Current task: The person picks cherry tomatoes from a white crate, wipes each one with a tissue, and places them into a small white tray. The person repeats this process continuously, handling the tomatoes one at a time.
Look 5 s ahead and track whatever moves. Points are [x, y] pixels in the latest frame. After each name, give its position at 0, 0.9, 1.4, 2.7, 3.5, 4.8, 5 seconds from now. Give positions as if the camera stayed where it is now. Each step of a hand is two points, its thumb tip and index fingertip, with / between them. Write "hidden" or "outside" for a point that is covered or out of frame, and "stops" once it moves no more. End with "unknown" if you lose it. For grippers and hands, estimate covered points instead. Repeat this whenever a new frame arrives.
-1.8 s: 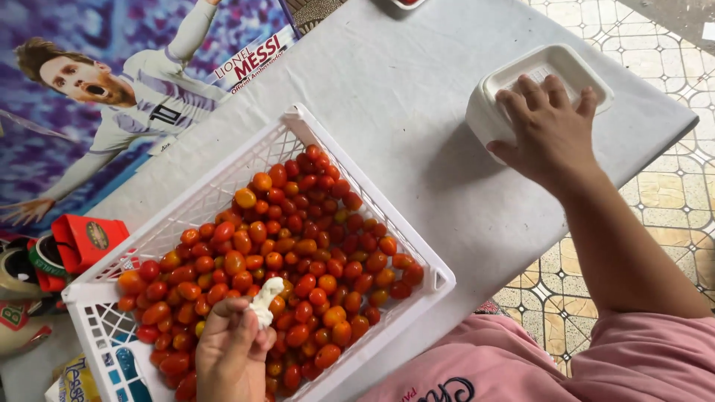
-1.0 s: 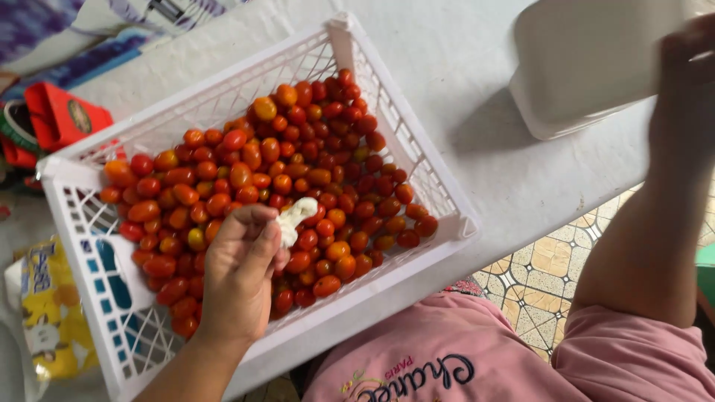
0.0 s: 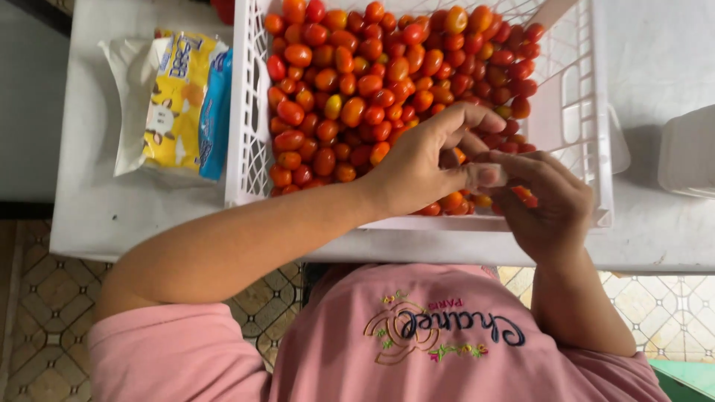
crumpled white tissue: [522, 156] [556, 167] [504, 98] [492, 86] [498, 78] hidden hidden
red cherry tomato: hidden hidden hidden [471, 94] [482, 109] hidden hidden
left hand: [500, 179]/[499, 132] [346, 83]/[366, 82] [490, 103]/[493, 73] [473, 105]/[469, 58] [489, 126]/[489, 97] [487, 239]/[503, 214] [482, 143]/[491, 127]
right hand: [489, 176]/[493, 158] [546, 168]/[558, 162] [518, 91]/[493, 76] [495, 89]/[491, 73] [506, 76]/[494, 71] [598, 105]/[607, 107] [627, 95]/[619, 93]

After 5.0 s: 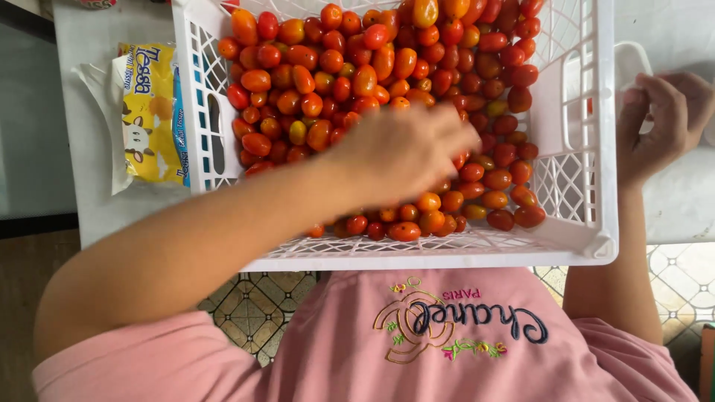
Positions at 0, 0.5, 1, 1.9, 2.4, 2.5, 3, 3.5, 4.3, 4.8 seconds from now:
crumpled white tissue: hidden [711, 56] [597, 102] [373, 190] [369, 205] [368, 211] [390, 231] [621, 138] hidden hidden
round red cherry tomato: hidden hidden hidden [381, 199] [377, 209] [382, 217] [362, 213] [501, 162] [633, 114] [628, 114]
left hand: [456, 162]/[467, 142] [418, 107]/[426, 79] [364, 193]/[366, 180] [359, 200]/[362, 165] [381, 216]/[367, 161] [391, 226]/[372, 175] [339, 221]/[346, 205] [327, 218]/[347, 173] [354, 208]/[357, 186] [441, 199]/[456, 184]
right hand: [644, 82]/[635, 78] [693, 78]/[709, 93] [376, 217]/[355, 202] [402, 184]/[363, 185] [391, 218]/[365, 198] [388, 220]/[364, 199] [386, 252]/[367, 232] [618, 170]/[600, 96] [632, 109]/[640, 92] [653, 103]/[639, 114]

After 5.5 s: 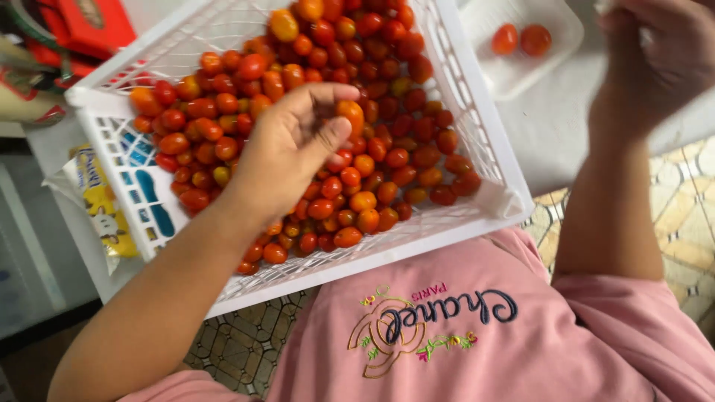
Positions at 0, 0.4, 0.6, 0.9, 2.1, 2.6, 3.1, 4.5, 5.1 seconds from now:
crumpled white tissue: [607, 7] [333, 258] [309, 277] [327, 263] [414, 220] hidden hidden hidden hidden
orange cherry tomato: [349, 117] [309, 218] [284, 263] [301, 282] [353, 265] hidden hidden [551, 7] [550, 17]
left hand: [351, 129]/[357, 98] [295, 239]/[298, 202] [302, 287]/[282, 255] [316, 291]/[296, 263] [336, 294]/[310, 284] [355, 239]/[329, 229] [314, 236]/[303, 238] [294, 259]/[289, 240] [345, 201]/[343, 168]
right hand: [604, 4]/[635, 6] [345, 269]/[328, 252] [316, 275]/[307, 272] [334, 271]/[326, 257] [407, 205]/[400, 194] unknown

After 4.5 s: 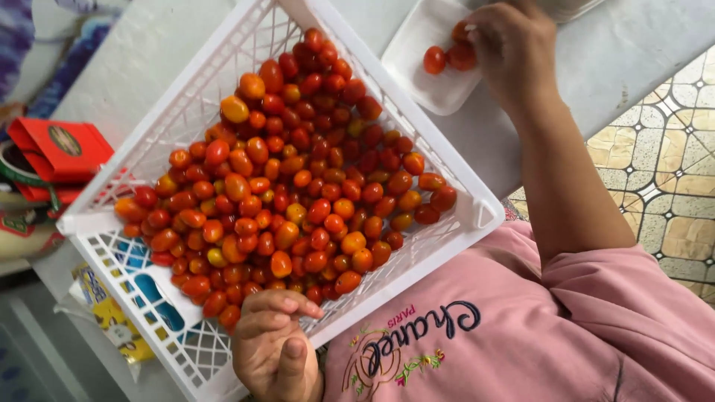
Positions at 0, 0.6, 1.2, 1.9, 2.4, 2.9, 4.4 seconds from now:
crumpled white tissue: hidden hidden [489, 35] [301, 350] [343, 295] [344, 306] [360, 310]
oval red cherry tomato: hidden hidden hidden [283, 340] [310, 332] [314, 332] [325, 339]
left hand: [297, 338]/[288, 320] [333, 262]/[322, 232] [355, 195]/[350, 178] [296, 344]/[295, 313] [307, 362]/[311, 310] [335, 369]/[305, 317] [344, 390]/[311, 330]
right hand: [485, 34]/[469, 25] [490, 31]/[500, 38] [496, 38]/[485, 30] [326, 369]/[296, 367] [358, 296]/[341, 312] [367, 313]/[342, 334] [369, 324]/[349, 338]

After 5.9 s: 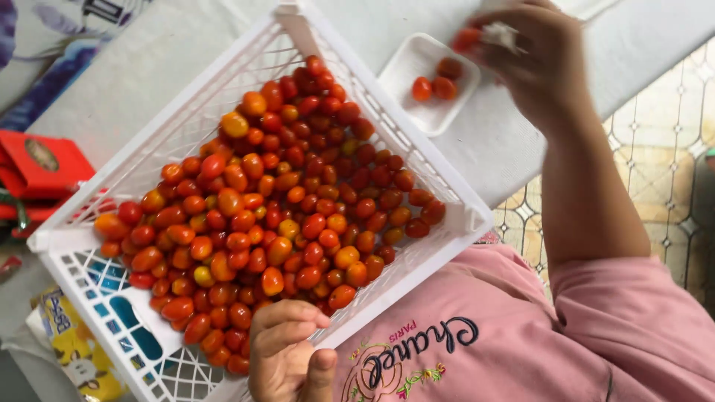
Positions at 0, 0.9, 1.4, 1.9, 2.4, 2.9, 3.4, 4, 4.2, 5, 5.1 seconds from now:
crumpled white tissue: [499, 36] [453, 33] [423, 91] [385, 164] [336, 258] [284, 314] [295, 335] [309, 325] [304, 327] [320, 323] [322, 333]
oval red cherry tomato: [466, 40] [422, 63] stops
plump red cherry tomato: hidden hidden hidden hidden [261, 289] [291, 319] [284, 322] [294, 337] [296, 335] [304, 343] [306, 352]
left hand: [327, 352]/[313, 328] [330, 327]/[324, 313] [129, 322]/[112, 320] [203, 243]/[197, 241] [249, 315]/[267, 267] [300, 333]/[294, 284] [299, 326]/[290, 287] [304, 346]/[284, 327] [313, 345]/[285, 319] [307, 370]/[289, 353] [335, 379]/[294, 365]
right hand: [468, 48]/[474, 30] [448, 33]/[461, 27] unknown

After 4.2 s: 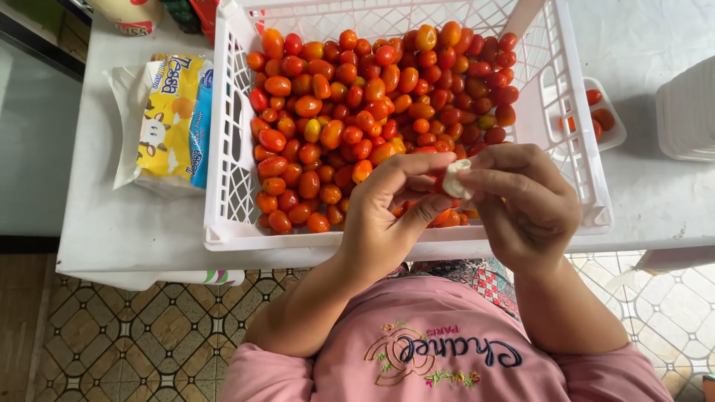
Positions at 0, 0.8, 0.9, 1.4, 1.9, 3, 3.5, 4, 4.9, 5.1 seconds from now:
crumpled white tissue: [457, 179] [469, 186] [464, 195] [482, 196] [700, 165] hidden [460, 64] [462, 167] [468, 173] [447, 168]
plump red cherry tomato: [442, 182] [450, 189] [445, 198] [455, 210] [711, 136] hidden hidden hidden hidden hidden
dark red cherry tomato: hidden hidden hidden hidden hidden hidden [428, 111] [453, 178] [452, 183] [450, 185]
left hand: [449, 200]/[444, 164] [446, 207]/[443, 183] [461, 230]/[441, 194] [453, 229]/[433, 198] [431, 224]/[423, 177] [355, 138]/[365, 114] [425, 118]/[429, 106] [457, 193]/[458, 180] [436, 176]/[443, 165] [437, 184]/[428, 178]
right hand: [472, 191]/[464, 177] [467, 215]/[473, 197] [465, 218]/[464, 205] [482, 216]/[465, 182] [679, 154]/outside unknown

